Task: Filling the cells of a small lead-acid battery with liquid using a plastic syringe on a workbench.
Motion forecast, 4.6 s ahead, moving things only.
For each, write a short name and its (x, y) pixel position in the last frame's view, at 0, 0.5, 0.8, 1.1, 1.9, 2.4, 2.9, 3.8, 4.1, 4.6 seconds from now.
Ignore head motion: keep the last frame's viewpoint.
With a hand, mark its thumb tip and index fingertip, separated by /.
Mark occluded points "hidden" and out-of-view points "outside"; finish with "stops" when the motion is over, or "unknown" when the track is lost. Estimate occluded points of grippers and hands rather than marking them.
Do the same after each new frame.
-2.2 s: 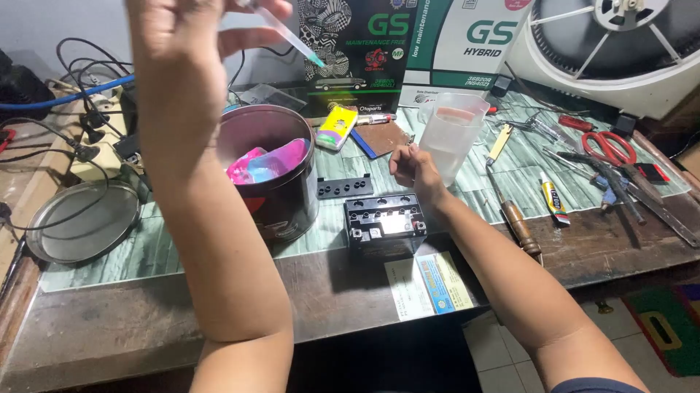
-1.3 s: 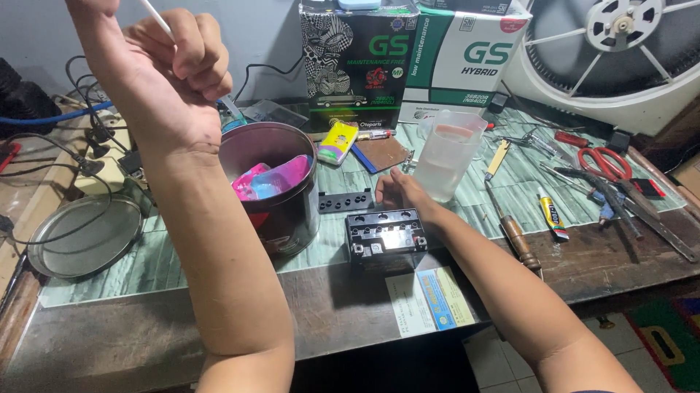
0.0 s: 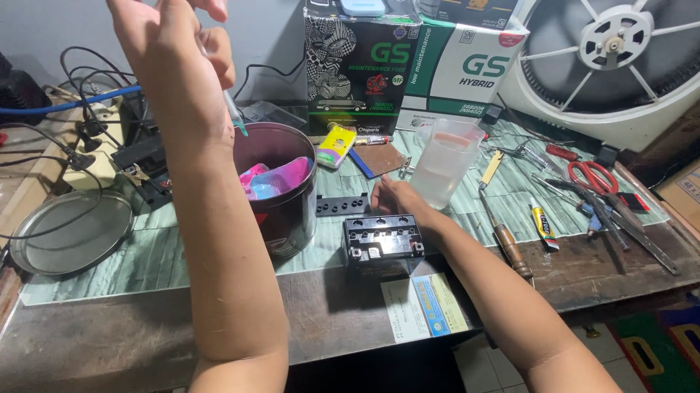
clear plastic syringe with green tip: (222, 85) (333, 144) (384, 171) (427, 194) (398, 192) (397, 189) (394, 189) (396, 183) stops
left hand: (194, 4)/outside (439, 127)/(466, 118) (471, 172)/(483, 154) (451, 151)/(459, 150) (392, 168)/(408, 171) (387, 153)/(413, 154) (388, 149)/(419, 131) (414, 142)/(398, 132) (420, 136)/(403, 125) (415, 129)/(399, 118)
right hand: (384, 174)/(374, 207) (430, 165)/(432, 130) (447, 182)/(452, 155) (428, 187)/(419, 194) (387, 207)/(385, 216) (388, 201)/(384, 222) (386, 203)/(381, 224) (384, 204)/(379, 225) stops

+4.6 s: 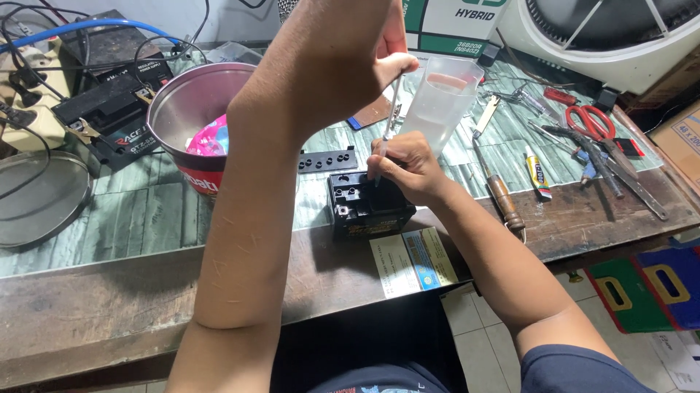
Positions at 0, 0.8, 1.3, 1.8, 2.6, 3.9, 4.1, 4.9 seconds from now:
clear plastic syringe with green tip: (389, 127) (394, 121) (394, 122) (404, 102) outside (180, 11) (179, 13) (188, 18)
left hand: (412, 64)/(393, 49) (398, 139)/(403, 87) (366, 137)/(380, 143) (401, 116)/(389, 120) outside outside outside outside
right hand: (370, 160)/(371, 182) (396, 127)/(372, 157) (375, 132)/(369, 163) (373, 137)/(370, 164) (383, 118)/(371, 159) stops

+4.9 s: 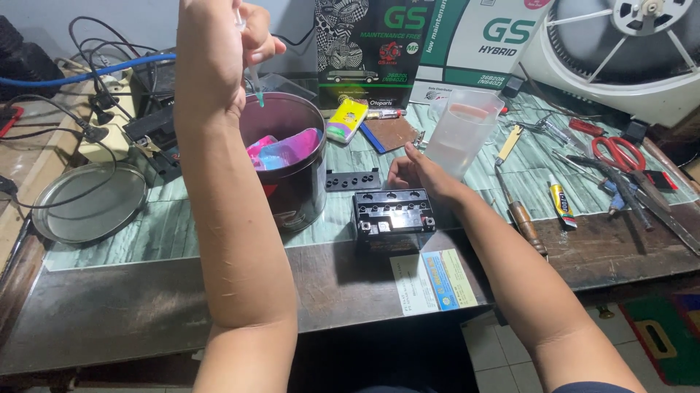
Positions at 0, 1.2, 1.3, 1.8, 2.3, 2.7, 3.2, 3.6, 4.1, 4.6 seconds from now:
clear plastic syringe with green tip: (249, 60) (367, 74) (367, 78) (358, 128) (404, 131) (411, 169) (411, 167) (404, 171) (390, 176) (387, 171)
left hand: outside/(234, 36) (401, 80)/(397, 85) (404, 92)/(390, 105) (394, 107)/(381, 115) (406, 136)/(399, 142) (436, 152)/(415, 158) (435, 147)/(417, 152) (431, 158)/(410, 152) (401, 156)/(400, 154) (383, 151)/(388, 154)
right hand: (407, 143)/(392, 183) (398, 150)/(388, 184) (396, 148)/(388, 184) (398, 149)/(392, 173) (402, 172)/(404, 156) (401, 175)/(398, 184) (400, 173)/(398, 180) (389, 180)/(384, 185) (391, 180)/(388, 190) (377, 183)/(381, 188)

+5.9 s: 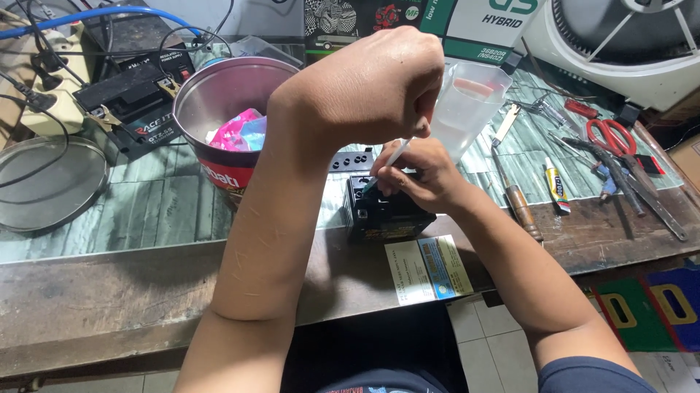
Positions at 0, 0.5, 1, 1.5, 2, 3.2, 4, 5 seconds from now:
clear plastic syringe with green tip: (399, 152) (401, 148) (406, 146) (407, 146) (409, 148) (415, 135) outside outside
left hand: (404, 116)/(409, 125) (418, 104)/(419, 120) (443, 104)/(430, 112) (459, 93)/(446, 101) (480, 87)/(458, 98) (406, 165)/(404, 142) outside outside
right hand: (380, 171)/(374, 176) (377, 176)/(374, 176) (377, 176)/(374, 178) (375, 177)/(375, 180) (375, 178)/(375, 180) (438, 135)/(407, 140) (416, 129)/(399, 154) (412, 135)/(393, 165)

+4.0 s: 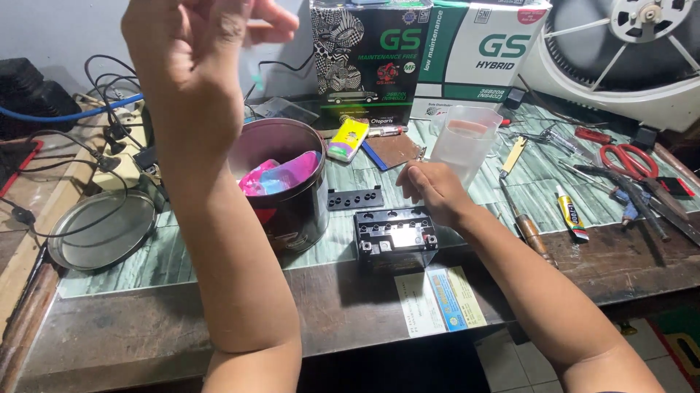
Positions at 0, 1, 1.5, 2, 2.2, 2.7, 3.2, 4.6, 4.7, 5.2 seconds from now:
clear plastic syringe with green tip: (247, 49) (236, 49) (239, 76) (258, 99) (252, 92) (215, 80) (223, 84) (224, 86) (222, 86) (206, 89)
left hand: outside outside/(217, 32) outside/(222, 48) (261, 8)/(284, 18) (241, 7)/(230, 2) outside/(190, 63) outside/(195, 36) (215, 124)/(230, 133) (206, 134)/(223, 141) (89, 3)/(143, 47)
right hand: (412, 167)/(401, 190) (410, 173)/(398, 201) (407, 172)/(399, 203) (409, 171)/(399, 204) stops

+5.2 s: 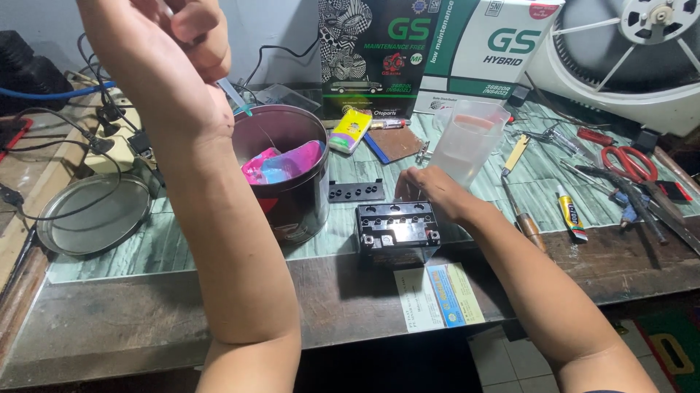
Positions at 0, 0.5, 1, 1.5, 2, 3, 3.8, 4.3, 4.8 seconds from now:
clear plastic syringe with green tip: (212, 68) (195, 65) (196, 66) (194, 66) (193, 65) (198, 68) (208, 63) (327, 69) (451, 156)
left hand: outside/(144, 18) outside/(121, 12) outside/(129, 19) outside/(132, 19) outside/(132, 20) outside/(137, 24) outside/(164, 11) (332, 11)/(357, 27) (441, 131)/(494, 108)
right hand: (411, 165)/(401, 203) (411, 164)/(401, 203) (412, 165)/(401, 203) (411, 166)/(401, 204) (411, 166)/(400, 204) (410, 167)/(400, 204) (407, 169)/(398, 203) (409, 166)/(400, 189) (425, 166)/(424, 153)

